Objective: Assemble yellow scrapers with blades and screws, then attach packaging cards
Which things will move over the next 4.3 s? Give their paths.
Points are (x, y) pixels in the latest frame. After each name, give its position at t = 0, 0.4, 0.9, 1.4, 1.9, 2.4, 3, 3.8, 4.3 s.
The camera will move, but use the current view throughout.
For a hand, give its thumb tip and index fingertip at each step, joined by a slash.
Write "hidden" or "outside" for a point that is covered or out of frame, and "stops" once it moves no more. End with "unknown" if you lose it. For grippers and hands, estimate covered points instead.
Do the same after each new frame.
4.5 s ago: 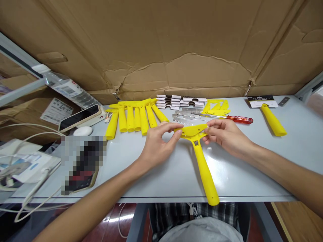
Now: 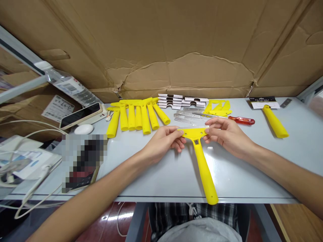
yellow scraper handle with blade: (203, 165) (202, 165) (198, 168) (196, 166) (196, 164) (197, 166) (198, 163) (198, 163) (190, 163)
yellow blade cover plate: (193, 134) (194, 133) (195, 136) (192, 134) (192, 134) (192, 135) (193, 132) (189, 132) (187, 132)
small metal screw: hidden hidden hidden hidden hidden hidden (206, 125) (201, 133) (199, 134)
left hand: (186, 131)/(184, 138) (186, 132)/(183, 141) (186, 133)/(180, 142) (185, 131)/(180, 139) (185, 131)/(180, 139) (183, 133)/(180, 140) (183, 130)/(181, 137) (192, 134)/(193, 138) (191, 134)/(192, 143)
right hand: (205, 130)/(206, 124) (204, 131)/(206, 125) (216, 123)/(213, 122) (211, 137)/(207, 138) (209, 138)/(208, 140) (210, 137)/(211, 140) (207, 125)/(208, 127) (200, 134)/(200, 137) (199, 135)/(200, 137)

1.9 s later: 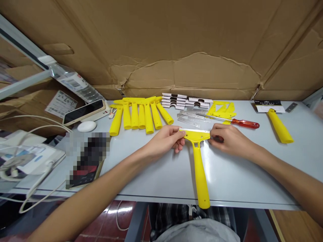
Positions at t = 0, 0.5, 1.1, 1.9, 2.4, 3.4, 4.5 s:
yellow scraper handle with blade: (199, 167) (201, 169) (201, 166) (201, 166) (194, 165) (192, 172) (192, 176)
yellow blade cover plate: (196, 136) (196, 137) (197, 134) (194, 134) (191, 134) (197, 141) (197, 143)
small metal screw: hidden hidden (211, 128) (205, 136) (204, 136) (207, 133) (194, 141)
left hand: (189, 132)/(184, 140) (187, 134)/(183, 141) (187, 132)/(185, 139) (197, 137)/(197, 140) (195, 137)/(196, 145) (197, 144)/(195, 150) (199, 150)/(199, 155)
right hand: (212, 140)/(211, 142) (213, 139)/(214, 142) (212, 128)/(213, 130) (205, 137)/(204, 139) (203, 138)/(204, 139) (206, 134)/(207, 134) (200, 143)/(194, 142)

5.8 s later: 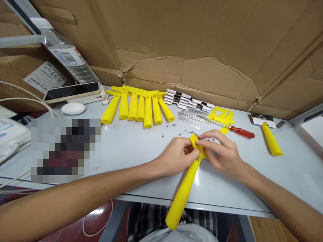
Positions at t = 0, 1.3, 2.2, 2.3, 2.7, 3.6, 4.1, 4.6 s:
yellow scraper handle with blade: (189, 177) (186, 167) (188, 144) (189, 144) (190, 145) (179, 153) (180, 158) (179, 156)
yellow blade cover plate: (198, 145) (198, 138) (205, 135) (205, 134) (204, 136) (202, 131) (200, 134) (200, 133)
small metal screw: (196, 142) (192, 133) hidden hidden hidden (195, 129) stops
left hand: (199, 152)/(197, 158) (198, 140)/(196, 148) (186, 150)/(202, 127) (186, 150)/(202, 128) (190, 150)/(200, 127) (195, 155)/(191, 150) (194, 143)/(187, 158) (194, 141)/(182, 160)
right hand: (206, 147)/(197, 144) (205, 143)/(204, 150) (205, 142)/(205, 145) (205, 142)/(205, 145) (205, 143)/(204, 147) (214, 133)/(208, 128) (214, 141)/(209, 142) (212, 142)/(209, 143)

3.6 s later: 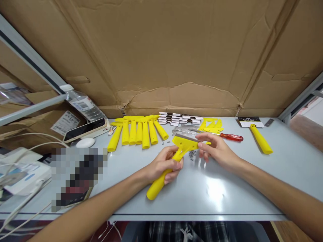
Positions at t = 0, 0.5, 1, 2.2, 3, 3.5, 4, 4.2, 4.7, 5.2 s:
yellow scraper handle with blade: (170, 167) (169, 171) (169, 169) (180, 160) (179, 163) (180, 166) (181, 165) (181, 165) (183, 164) (181, 160)
yellow blade cover plate: (187, 143) (185, 147) (186, 146) (193, 156) (195, 159) (195, 159) (195, 159) (195, 159) (195, 159) (192, 154)
small metal screw: (181, 143) (180, 146) (180, 145) hidden (193, 151) hidden hidden hidden hidden hidden
left hand: (182, 166)/(180, 162) (179, 156)/(176, 170) (180, 154)/(174, 173) (185, 164)/(189, 155) (189, 163)/(190, 151) (187, 166)/(193, 151) (186, 166)/(193, 151) (186, 166)/(193, 152) (186, 165)/(192, 152) (178, 160)/(188, 147)
right hand: (197, 144)/(195, 140) (197, 151)/(196, 152) (196, 151)/(196, 153) (196, 143)/(192, 149) (191, 157)/(191, 159) (191, 157)/(191, 159) (191, 158)/(189, 159) (190, 160)/(189, 159) (190, 159)/(188, 159) (193, 146)/(192, 155)

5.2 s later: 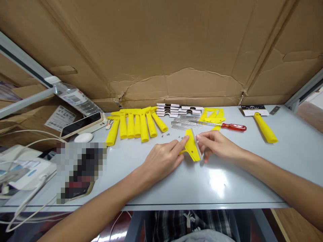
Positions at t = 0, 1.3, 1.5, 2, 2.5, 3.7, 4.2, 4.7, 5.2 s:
yellow scraper handle with blade: (182, 152) (166, 162) (166, 162) (167, 164) (167, 165) (170, 169) stops
yellow blade cover plate: (192, 145) (180, 134) (181, 134) (183, 139) (183, 137) (183, 140) (184, 138) (185, 140) (187, 142)
small metal screw: hidden (173, 133) (173, 133) (175, 137) (176, 136) (179, 139) (177, 137) (178, 139) (180, 140)
small metal screw: hidden (202, 140) (202, 136) (201, 139) (200, 136) (194, 143) (191, 141) (193, 143) (195, 145)
left hand: (178, 152)/(188, 138) (181, 148)/(176, 151) (181, 148)/(176, 152) (182, 154)/(177, 157) (183, 151)/(179, 153) (189, 155)/(182, 159) (186, 152)/(181, 155) (186, 154)/(180, 157) (187, 157)/(181, 157)
right hand: (194, 138)/(193, 146) (203, 139)/(203, 141) (202, 136)/(201, 137) (200, 139)/(202, 142) (200, 136)/(201, 137) (195, 144)/(196, 146) (198, 135)/(197, 132) (197, 141)/(198, 140) (199, 143)/(199, 142)

